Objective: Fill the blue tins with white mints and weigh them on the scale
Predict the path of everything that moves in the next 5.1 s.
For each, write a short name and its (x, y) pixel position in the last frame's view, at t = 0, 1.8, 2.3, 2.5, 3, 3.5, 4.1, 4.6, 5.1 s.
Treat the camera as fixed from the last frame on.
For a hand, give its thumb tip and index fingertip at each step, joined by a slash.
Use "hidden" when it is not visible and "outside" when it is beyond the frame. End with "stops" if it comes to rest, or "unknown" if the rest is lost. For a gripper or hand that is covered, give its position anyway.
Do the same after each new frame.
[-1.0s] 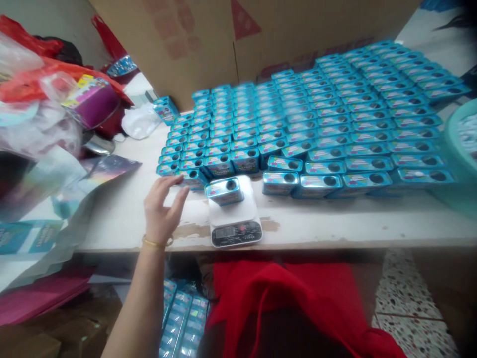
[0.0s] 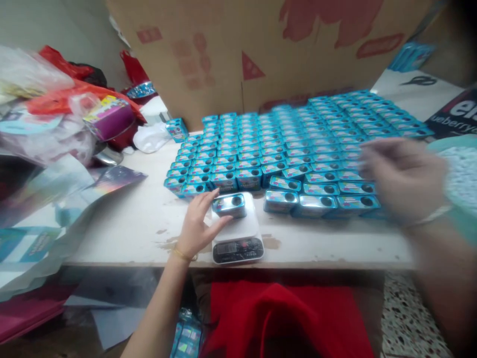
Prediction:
blue mint tin: (230, 206) hidden (172, 195) stops
blue mint tin: hidden (177, 136) (156, 170) (143, 198) (128, 210) (220, 205) (228, 206) stops
blue mint tin: hidden (176, 128) (156, 159) (145, 189) (139, 195) stops
left hand: (230, 217)/(222, 191) (177, 139)/(172, 120) (157, 172)/(151, 159) (145, 204)/(138, 184) (127, 216)/(124, 210) (218, 214)/(218, 193) (192, 227)/(189, 217) (200, 236)/(197, 228) (221, 227)/(213, 206)

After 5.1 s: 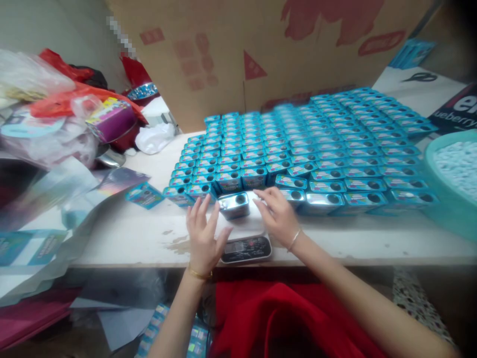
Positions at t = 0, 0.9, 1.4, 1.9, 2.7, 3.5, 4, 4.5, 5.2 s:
blue mint tin: (233, 206) (233, 206) (233, 206) (233, 206) (233, 206) (233, 206) (195, 217) (175, 204) (172, 205)
blue mint tin: (145, 196) (145, 196) (145, 196) (145, 196) (145, 196) (145, 196) (145, 196) (145, 196) (124, 192)
right hand: (256, 203)/(250, 192) (460, 152)/(467, 147) unknown

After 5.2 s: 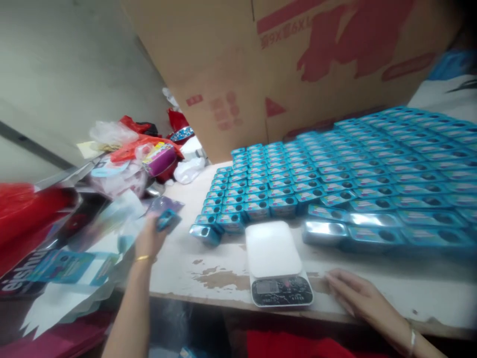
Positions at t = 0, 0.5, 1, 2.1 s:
blue mint tin: (167, 220) (265, 239) (269, 241) (269, 241)
left hand: (171, 225)/(164, 218) (267, 248)/(264, 236) (235, 260)/(231, 251) (242, 274)/(243, 269)
right hand: (326, 278)/(327, 288) (333, 275)/(330, 276) (334, 280)/(339, 289) (283, 232)/(288, 241)

